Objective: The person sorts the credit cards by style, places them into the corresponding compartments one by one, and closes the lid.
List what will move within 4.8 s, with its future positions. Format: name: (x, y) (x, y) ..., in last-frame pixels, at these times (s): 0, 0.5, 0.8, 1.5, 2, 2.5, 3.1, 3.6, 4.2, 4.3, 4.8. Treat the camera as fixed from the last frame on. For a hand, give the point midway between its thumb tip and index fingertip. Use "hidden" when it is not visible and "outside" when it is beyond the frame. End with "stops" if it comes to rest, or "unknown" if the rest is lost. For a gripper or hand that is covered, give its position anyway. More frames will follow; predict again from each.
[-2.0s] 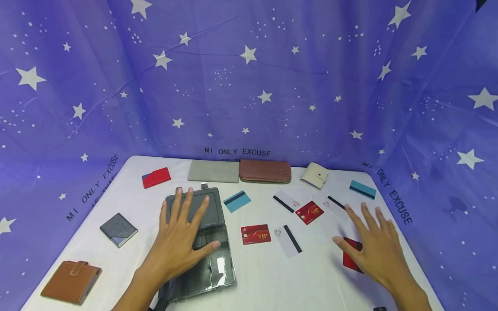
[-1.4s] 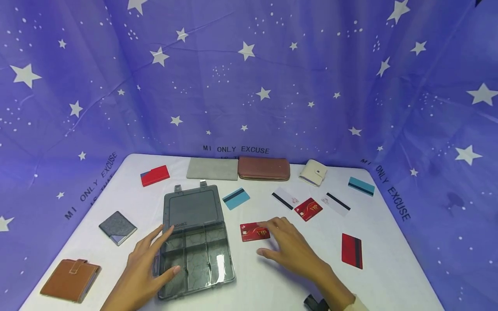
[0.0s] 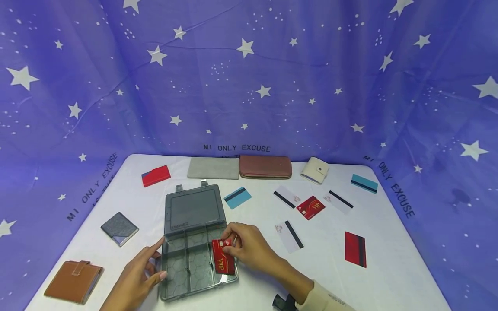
white card with black stripe: (287, 196) (287, 196) (287, 196) (281, 198) (266, 197) (221, 233) (201, 271) stops
white card with black stripe: (289, 236) (289, 236) (289, 236) (289, 236) (289, 236) (289, 236) (289, 236) (289, 236) (289, 236) (287, 237) (247, 244)
right hand: (233, 244) (236, 240) (262, 203) (294, 198) (278, 189) (232, 225) (211, 263) (253, 237) (295, 233) (293, 232) (256, 230)

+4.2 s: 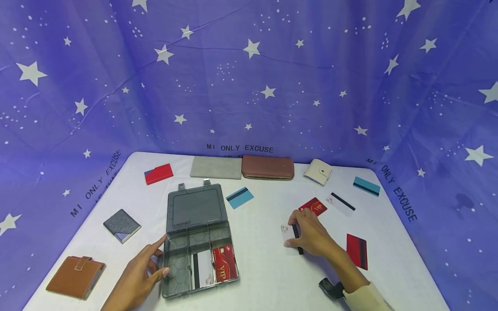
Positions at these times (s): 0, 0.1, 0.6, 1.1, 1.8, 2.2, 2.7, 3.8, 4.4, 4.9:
white card with black stripe: (292, 237) (289, 237) (250, 244) (207, 256) (203, 270) stops
red VIP card: (314, 207) (314, 207) (314, 207) (314, 207) (314, 207) (314, 207) (313, 209) (245, 242) (229, 264) (229, 267)
right hand: (298, 234) (295, 233) (259, 230) (220, 246) (216, 253) (264, 218) (317, 208) (253, 231) (234, 246) (261, 224)

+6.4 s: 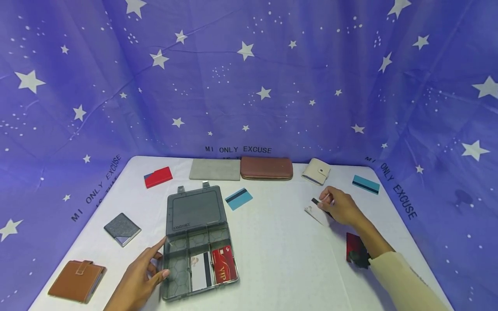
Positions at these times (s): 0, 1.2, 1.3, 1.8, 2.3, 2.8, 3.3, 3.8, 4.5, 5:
white card with black stripe: (320, 212) (199, 264) (201, 264) (201, 271) stops
blue card with black stripe: (239, 199) (239, 199) (239, 199) (239, 199) (237, 200) (240, 208) (221, 210) (189, 263) (178, 276) (178, 276)
right hand: (330, 202) (209, 251) (210, 252) (219, 236) (241, 201) (248, 205) (234, 198) (201, 245) (213, 245) (279, 210)

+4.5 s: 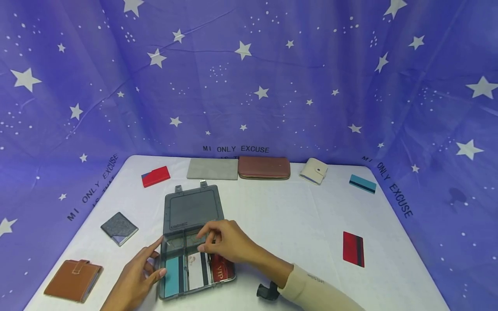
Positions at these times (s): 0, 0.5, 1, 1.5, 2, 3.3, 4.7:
blue card with black stripe: (363, 183) (363, 183) (363, 183) (358, 181) (353, 185) (329, 212) (176, 270)
right hand: (210, 244) (276, 209) (329, 187) (360, 176) (359, 187) (335, 200) (195, 246)

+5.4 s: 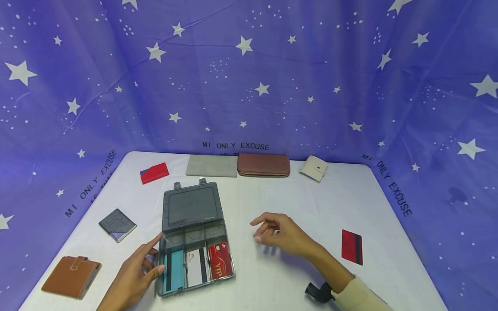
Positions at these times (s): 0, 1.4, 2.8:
red card with black stripe: (352, 247) (317, 250) (221, 258)
right hand: (265, 233) (324, 241) (228, 206)

